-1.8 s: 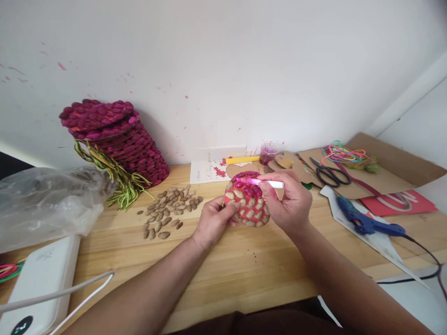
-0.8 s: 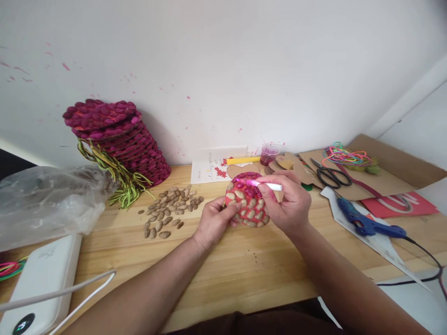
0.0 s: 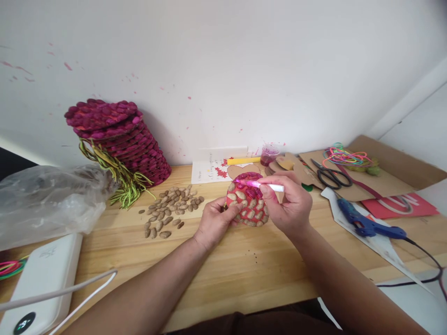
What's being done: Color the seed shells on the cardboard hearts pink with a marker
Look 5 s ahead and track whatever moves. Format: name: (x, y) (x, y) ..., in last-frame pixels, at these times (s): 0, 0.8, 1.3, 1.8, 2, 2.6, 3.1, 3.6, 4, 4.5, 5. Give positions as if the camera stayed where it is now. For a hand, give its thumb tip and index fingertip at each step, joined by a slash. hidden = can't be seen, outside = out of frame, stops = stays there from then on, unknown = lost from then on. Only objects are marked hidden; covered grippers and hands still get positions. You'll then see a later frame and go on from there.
pink and white marker: (262, 185) (269, 180) (272, 175) (284, 140) (277, 145) (275, 147) (285, 144) (260, 184) (261, 185) (259, 191) (263, 194)
right hand: (264, 185)/(259, 182) (269, 183)/(267, 178) (279, 174)/(275, 170) (285, 136)/(286, 140) (273, 142)/(276, 147) (274, 143)/(277, 147) (287, 138)/(285, 142) (261, 185)/(258, 181) (262, 185)/(259, 180) (259, 191)/(256, 188) (261, 194)/(260, 191)

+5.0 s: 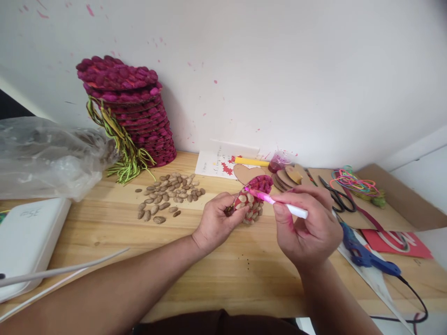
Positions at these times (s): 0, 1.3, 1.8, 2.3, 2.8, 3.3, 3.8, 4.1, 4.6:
pink and white marker: (276, 202) (282, 212) (284, 209) (276, 212) (274, 212) (271, 209) (269, 203) (267, 200) (269, 196)
right hand: (273, 202)/(274, 198) (280, 212)/(280, 210) (282, 208)/(283, 207) (276, 211)/(274, 210) (271, 211)/(269, 210) (268, 209)/(266, 208) (267, 202)/(265, 201) (268, 202)/(265, 199) (270, 196)/(266, 194)

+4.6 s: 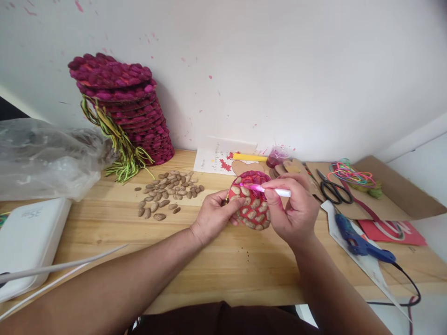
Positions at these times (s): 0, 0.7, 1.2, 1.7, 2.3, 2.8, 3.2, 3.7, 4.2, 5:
pink and white marker: (266, 190) (267, 186) (270, 184) (275, 185) (274, 186) (277, 186) (277, 187) (273, 189) (268, 191) (309, 163)
left hand: (250, 198)/(244, 206) (249, 199)/(242, 208) (250, 201)/(243, 208) (250, 202)/(244, 207) (252, 202)/(244, 208) (251, 202)/(244, 208) (251, 202)/(244, 207) (250, 200)/(242, 207) (250, 200)/(240, 208) (245, 195)/(236, 202)
right hand: (268, 190)/(264, 188) (269, 187)/(266, 184) (272, 184)/(268, 183) (275, 183)/(271, 184) (275, 186)/(270, 185) (276, 187)/(272, 186) (277, 188)/(273, 186) (273, 188)/(269, 188) (270, 190)/(265, 191) (316, 158)/(307, 160)

